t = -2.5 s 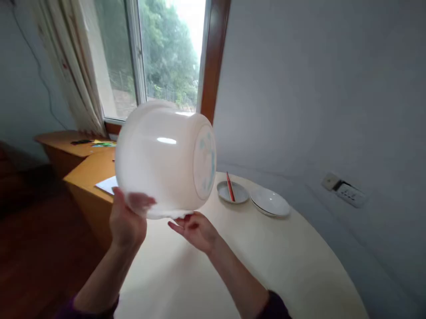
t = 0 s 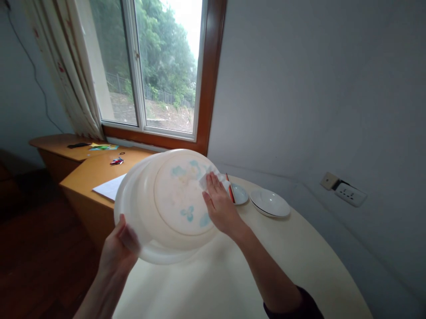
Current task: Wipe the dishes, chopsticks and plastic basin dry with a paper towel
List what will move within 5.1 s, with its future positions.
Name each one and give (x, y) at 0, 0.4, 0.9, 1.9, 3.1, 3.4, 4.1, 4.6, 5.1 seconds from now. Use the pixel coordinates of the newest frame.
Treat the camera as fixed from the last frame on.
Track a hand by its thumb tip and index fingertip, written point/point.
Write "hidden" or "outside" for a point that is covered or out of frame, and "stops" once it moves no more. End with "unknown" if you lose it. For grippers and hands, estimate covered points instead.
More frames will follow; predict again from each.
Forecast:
translucent white plastic basin: (171, 206) (167, 203) (167, 204) hidden (185, 174) stops
white paper towel: (214, 182) (183, 209) (210, 209) (224, 248) (224, 245) (227, 249) (207, 229) (204, 226) (204, 227)
pair of red-brown chopsticks: (231, 189) (231, 189) (231, 189) (231, 189) (231, 189) (231, 189) (231, 189) (227, 180) (224, 180)
right hand: (203, 191)/(204, 174) (179, 237)/(171, 208) (216, 221)/(201, 210) (233, 259)/(224, 245) (234, 257)/(226, 243) (235, 248)/(226, 244) (229, 233)/(223, 238) (229, 190)/(234, 184) (222, 191)/(226, 188)

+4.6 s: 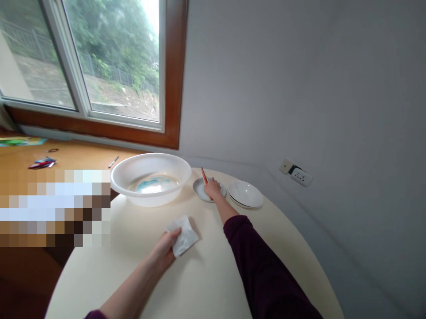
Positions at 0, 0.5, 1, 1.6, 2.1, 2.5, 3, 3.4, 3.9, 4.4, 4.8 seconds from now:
white paper towel: (184, 236) (184, 237) (183, 238) (180, 239) (179, 239) (179, 239) (179, 236) (178, 233) (180, 233) (201, 244) (208, 247)
pair of red-brown chopsticks: (206, 179) (204, 179) (217, 187) (250, 228) (251, 230) (252, 232) (249, 228) (262, 243) stops
blue-grey patterned plate: (208, 190) (208, 190) (208, 190) (208, 190) (208, 190) (208, 190) (208, 190) (209, 190) (211, 223) (207, 270) (207, 266)
left hand: (185, 230)/(184, 226) (185, 230)/(185, 226) (184, 233)/(185, 227) (182, 235)/(184, 230) (181, 234)/(183, 229) (182, 234)/(184, 230) (183, 231)/(182, 227) (182, 226)/(180, 229) (182, 231)/(184, 234) (192, 241)/(194, 239) (187, 238)/(185, 249)
right hand: (207, 186)/(211, 179) (199, 188)/(202, 185) (229, 207)/(224, 192) (272, 252)/(257, 232) (265, 246)/(261, 239) (264, 248)/(261, 242) (253, 240)/(248, 229) (212, 208)/(213, 198) (205, 248)/(202, 242) (200, 247)/(198, 245) (219, 251)/(209, 245)

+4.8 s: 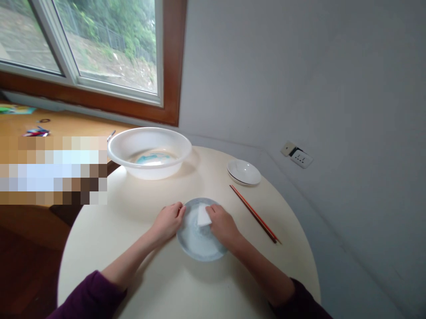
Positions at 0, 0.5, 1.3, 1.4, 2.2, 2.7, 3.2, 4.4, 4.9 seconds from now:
white paper towel: (204, 215) (208, 249) (191, 237) (199, 238) (220, 241) (220, 245) (212, 235) (211, 207) (187, 183)
blue-grey patterned plate: (203, 229) (203, 228) (205, 223) (204, 224) (204, 219) (197, 223) (195, 213) hidden (190, 227)
left hand: (186, 207)/(183, 216) (180, 209)/(182, 215) (177, 209)/(182, 213) (177, 210)/(182, 213) (185, 213)/(182, 209) (182, 200)/(185, 193) (177, 204)/(180, 203) unknown
right hand: (215, 219)/(206, 214) (218, 256)/(207, 268) (199, 243)/(181, 250) (210, 251)/(188, 255) (214, 244)/(211, 245) (218, 252)/(209, 251) (206, 243)/(204, 241) (214, 215)/(204, 190) (200, 187)/(182, 193)

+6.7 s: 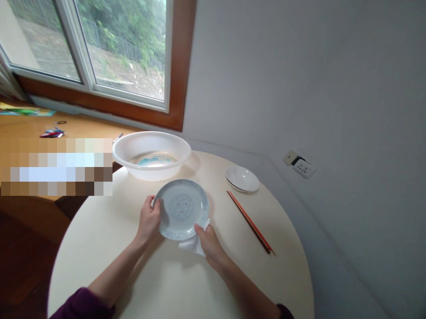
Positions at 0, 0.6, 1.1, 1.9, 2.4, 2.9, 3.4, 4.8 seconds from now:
white paper towel: (194, 241) (215, 210) (207, 224) (211, 232) (214, 230) (218, 227) (210, 234) (210, 231)
blue-grey patterned plate: (181, 209) (189, 207) (192, 205) (188, 211) (190, 206) (192, 222) (190, 226) (187, 217)
left hand: (162, 198)/(162, 201) (177, 215)/(174, 193) (182, 223)/(174, 198) (175, 215)/(168, 194) (178, 225)/(175, 197) (174, 217)/(180, 208) (174, 221)/(180, 207) (173, 222)/(176, 206)
right hand: (192, 222)/(191, 219) (207, 208)/(204, 207) (205, 209)/(206, 203) (208, 210)/(205, 216) (209, 210)/(209, 219) (217, 207)/(217, 217) (217, 215)/(217, 224) (217, 218)/(218, 228)

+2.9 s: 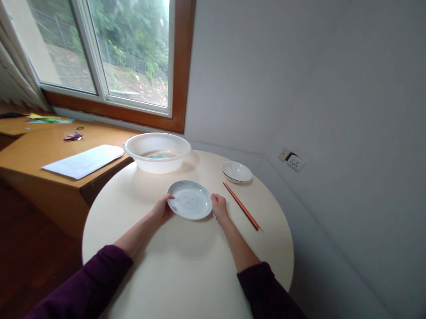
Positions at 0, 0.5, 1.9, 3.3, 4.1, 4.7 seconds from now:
white paper towel: (214, 211) (207, 217) (207, 213) (212, 216) (211, 214) (238, 164)
blue-grey patterned plate: (190, 199) (188, 202) (186, 196) (203, 171) stops
left hand: (176, 199)/(181, 193) (176, 202)/(181, 193) (175, 204)/(178, 193) (196, 177)/(196, 177) (196, 173)/(187, 171) (187, 188)/(181, 183)
right hand: (213, 194)/(213, 203) (213, 200)/(213, 208) (212, 202)/(214, 211) (215, 200)/(211, 211) (216, 200)/(208, 205) (233, 166)/(232, 162)

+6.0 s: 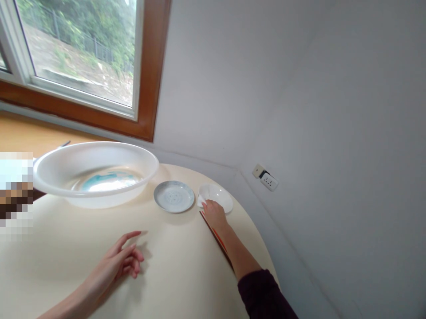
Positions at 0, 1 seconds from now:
white paper towel: (203, 198) (243, 191)
white shallow bowl: (216, 198) (223, 188)
right hand: (204, 204)/(205, 206) (241, 187)/(237, 197)

